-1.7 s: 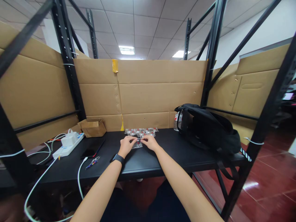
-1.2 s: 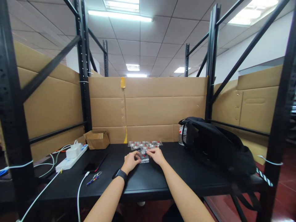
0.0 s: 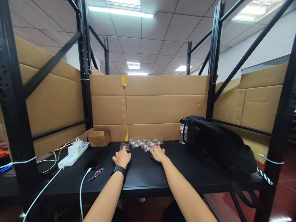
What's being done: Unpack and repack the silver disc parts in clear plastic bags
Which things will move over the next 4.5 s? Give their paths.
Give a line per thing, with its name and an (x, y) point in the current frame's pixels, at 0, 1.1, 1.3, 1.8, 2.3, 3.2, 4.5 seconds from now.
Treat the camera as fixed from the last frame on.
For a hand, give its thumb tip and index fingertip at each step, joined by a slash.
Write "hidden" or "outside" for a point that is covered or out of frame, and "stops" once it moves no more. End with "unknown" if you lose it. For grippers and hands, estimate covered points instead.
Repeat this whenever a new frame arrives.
clear plastic bag: hidden hidden (159, 145) (154, 149) (154, 144) (118, 148) (119, 147)
left hand: (130, 153)/(128, 147) (125, 151)/(123, 150) (124, 152)/(124, 153) (143, 151)/(144, 148) (144, 151)/(149, 143) (124, 152)/(122, 150) (124, 152)/(123, 149)
right hand: (151, 149)/(149, 151) (158, 149)/(157, 149) (162, 146)/(160, 146) (156, 142)/(155, 144) (159, 139)/(158, 139) (157, 144)/(157, 144) (163, 147)/(161, 146)

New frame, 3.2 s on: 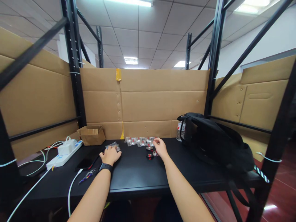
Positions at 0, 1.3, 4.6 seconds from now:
right hand: (154, 142)/(153, 141) (160, 145)/(158, 144) (178, 118)/(176, 123)

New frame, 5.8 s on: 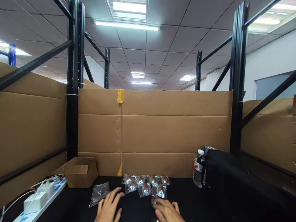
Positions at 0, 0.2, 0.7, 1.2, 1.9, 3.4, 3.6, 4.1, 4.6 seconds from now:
clear plastic bag: (160, 191) (160, 191) (160, 191) (160, 191) (160, 191) (158, 194) (157, 191) (152, 208) (154, 210)
silver disc with red knob: hidden hidden hidden hidden (139, 219) outside hidden hidden hidden
silver disc part with red handles: (156, 202) (157, 204) (158, 208) (158, 214) (158, 209) outside stops
left hand: (114, 209)/(123, 197) (132, 219)/(137, 211) unknown
right hand: (155, 212)/(151, 208) (159, 211)/(154, 208) (168, 218)/(160, 209) outside/(155, 217) (158, 218)/(156, 211) (162, 201)/(157, 193) (160, 194)/(157, 192) (154, 196)/(154, 200) (159, 198)/(156, 203)

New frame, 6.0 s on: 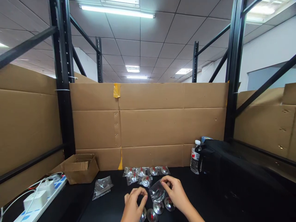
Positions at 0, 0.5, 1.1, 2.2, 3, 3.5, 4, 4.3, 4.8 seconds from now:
clear plastic bag: (157, 191) (157, 181) (129, 167) (110, 174) (110, 174) (110, 174) (110, 174) hidden hidden
clear plastic bag: (145, 181) (145, 181) (145, 181) (147, 187) (146, 190) (147, 195) (149, 194) (118, 177) (111, 178)
left hand: (146, 196)/(147, 195) (147, 197)/(147, 186) (121, 182)/(126, 177) (139, 199)/(144, 192) (142, 194)/(143, 183) (144, 194)/(145, 192) (144, 194)/(145, 194) (117, 177)/(112, 174) (103, 182)/(105, 176)
right hand: (162, 182)/(161, 186) (167, 176)/(165, 178) (152, 184)/(149, 178) (148, 199)/(146, 187) (147, 198)/(145, 188) (150, 205)/(147, 190) (152, 183)/(147, 183) (161, 180)/(157, 171) (170, 181)/(165, 174)

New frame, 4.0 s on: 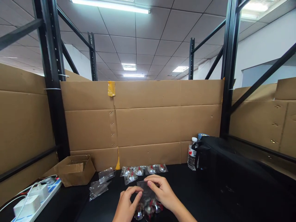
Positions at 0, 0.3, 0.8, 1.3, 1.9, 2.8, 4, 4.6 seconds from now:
clear plastic bag: (146, 192) (115, 178) (107, 178) (108, 178) (108, 178) hidden hidden hidden
clear plastic bag: (162, 168) (162, 169) (162, 171) (152, 182) (151, 201) (127, 177) (106, 174) (106, 174)
clear plastic bag: (152, 170) (152, 170) (152, 170) (152, 170) (152, 170) (152, 170) (158, 173) (155, 179)
left hand: (141, 192)/(143, 192) (113, 178)/(108, 174) (100, 183)/(101, 177) (138, 190)/(139, 178) (145, 199)/(147, 191) (122, 179)/(120, 175) (113, 183)/(115, 177) (133, 187)/(134, 181)
right hand: (149, 182)/(144, 182) (158, 178)/(155, 169) (167, 178)/(162, 171) (155, 178)/(151, 174) (151, 185)/(147, 186) (153, 176)/(149, 174) (162, 179)/(159, 174) (159, 179)/(156, 176)

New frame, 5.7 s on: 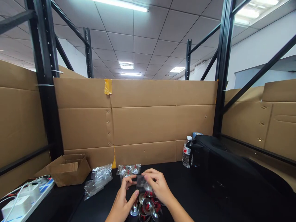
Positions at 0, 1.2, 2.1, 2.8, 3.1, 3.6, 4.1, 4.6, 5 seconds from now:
clear plastic bag: (143, 184) (101, 175) (102, 174) (102, 174) (102, 174) (102, 174) (102, 174) hidden hidden
clear plastic bag: (135, 169) (136, 169) (158, 174) (143, 200) (143, 198) (144, 188) (135, 183) (102, 175) (101, 176)
silver disc with red knob: hidden hidden hidden hidden (143, 192) (150, 206) outside stops
left hand: (138, 192)/(138, 184) (97, 187)/(99, 179) (117, 183)/(121, 177) (142, 195)/(142, 194) (139, 193)/(141, 190) (141, 203)/(142, 190) (131, 183)/(130, 178) (99, 180)/(99, 178) (124, 186)/(127, 182)
right hand: (146, 175)/(141, 178) (138, 185)/(134, 175) (162, 177)/(158, 174) (142, 199)/(144, 192) (144, 190)/(143, 190) (146, 178)/(146, 180) (147, 176)/(143, 173) (159, 184)/(154, 182) (162, 180)/(158, 180)

